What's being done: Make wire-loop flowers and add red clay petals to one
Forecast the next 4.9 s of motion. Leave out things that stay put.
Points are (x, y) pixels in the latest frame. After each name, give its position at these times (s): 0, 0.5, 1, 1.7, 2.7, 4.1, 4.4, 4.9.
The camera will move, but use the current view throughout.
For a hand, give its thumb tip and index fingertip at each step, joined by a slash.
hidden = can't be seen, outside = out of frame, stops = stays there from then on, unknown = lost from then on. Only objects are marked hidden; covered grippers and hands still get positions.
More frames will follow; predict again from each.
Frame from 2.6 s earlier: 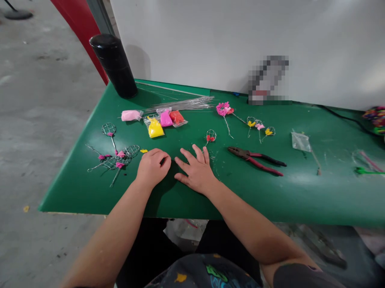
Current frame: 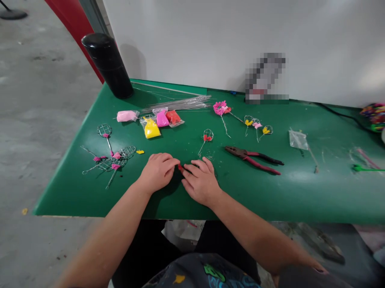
right hand: (183, 179)/(180, 171) (185, 176)/(183, 174) (175, 184)/(176, 164) (177, 185)/(177, 169) (179, 187)/(179, 169) (183, 181)/(179, 168) (182, 180)/(179, 168) (176, 182)/(176, 165)

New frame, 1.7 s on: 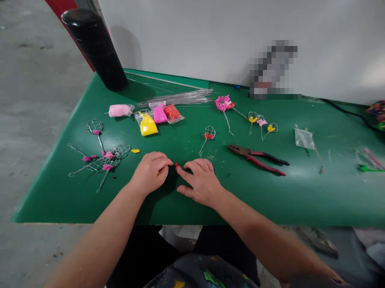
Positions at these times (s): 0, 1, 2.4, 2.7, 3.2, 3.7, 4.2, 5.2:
right hand: (176, 188)/(176, 170) (178, 191)/(177, 170) (182, 183)/(177, 169) (181, 182)/(177, 168) (175, 185)/(174, 166) (171, 183)/(174, 165) (181, 169)/(175, 160) (176, 180)/(174, 162)

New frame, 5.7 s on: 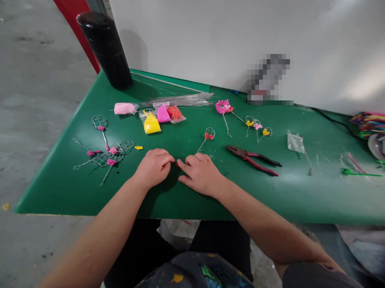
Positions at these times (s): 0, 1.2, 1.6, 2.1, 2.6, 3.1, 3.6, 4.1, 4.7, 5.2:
small red clay piece: hidden hidden (188, 156) hidden hidden hidden hidden hidden (161, 92) (161, 92)
plastic bag of red clay: (175, 114) (175, 114) (175, 114) (175, 114) (175, 114) (175, 114) (174, 104) (175, 141) (184, 146) (186, 150)
left hand: (168, 161)/(174, 164) (168, 161)/(174, 164) (168, 160)/(174, 159) (168, 160)/(174, 161) (169, 159)/(174, 161) (168, 160)/(174, 161) (168, 160)/(174, 161) (172, 143)/(168, 134) (190, 157)/(185, 152) (184, 154)/(183, 156)
right hand: (179, 179)/(177, 162) (180, 167)/(181, 167) (188, 152)/(188, 157) (196, 142)/(195, 147) (203, 131)/(203, 138) (194, 116)/(189, 118) (180, 104)/(179, 109) (180, 140)/(181, 143) (187, 145)/(191, 149) (186, 150)/(194, 154)

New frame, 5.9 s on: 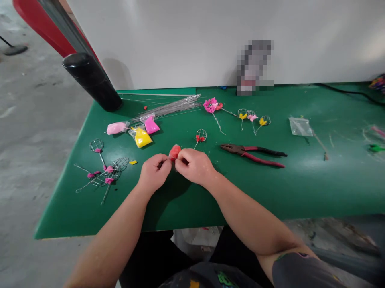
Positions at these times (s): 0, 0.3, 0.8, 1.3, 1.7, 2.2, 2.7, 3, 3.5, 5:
plastic bag of red clay: (174, 154) (172, 156) (172, 161) (170, 166) (170, 165) (170, 160) (167, 149) stops
small red clay piece: hidden hidden hidden hidden hidden (179, 152) (179, 150) (181, 173) hidden hidden
left hand: (168, 162)/(170, 169) (167, 162)/(168, 170) (164, 161)/(167, 159) (169, 163)/(170, 160) (166, 160)/(169, 157) (165, 157)/(166, 154) (165, 153)/(163, 146) (162, 157)/(165, 157) (168, 161)/(171, 160) (166, 160)/(169, 160)
right hand: (180, 161)/(183, 166) (180, 159)/(179, 163) (179, 159)/(170, 162) (174, 166)/(173, 164) (175, 163)/(171, 165) (180, 151)/(181, 153) (180, 149)/(181, 147) (183, 171)/(181, 170) (192, 177)/(187, 179) (202, 186)/(197, 184)

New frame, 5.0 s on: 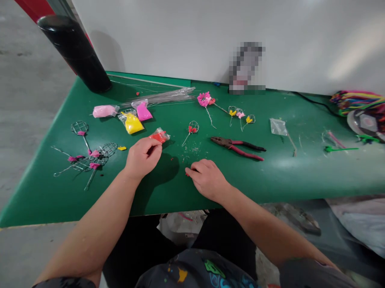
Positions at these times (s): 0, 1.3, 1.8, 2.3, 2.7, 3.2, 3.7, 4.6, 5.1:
right hand: (191, 174)/(186, 172) (184, 206)/(185, 172) (190, 174)/(187, 174) (183, 194)/(183, 177) (180, 200)/(182, 177) (184, 194)/(185, 177) (184, 195)/(180, 176) (187, 174)/(187, 167) (186, 171)/(184, 174)

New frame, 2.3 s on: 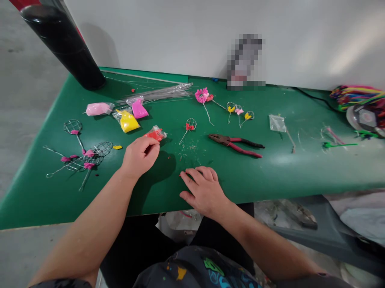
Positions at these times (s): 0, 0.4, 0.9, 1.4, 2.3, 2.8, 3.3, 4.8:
right hand: (180, 193)/(180, 175) (177, 199)/(179, 176) (181, 193)/(182, 176) (181, 194)/(177, 175) (184, 173)/(184, 165) (182, 169)/(181, 172) (179, 189)/(179, 166) (178, 202)/(176, 173)

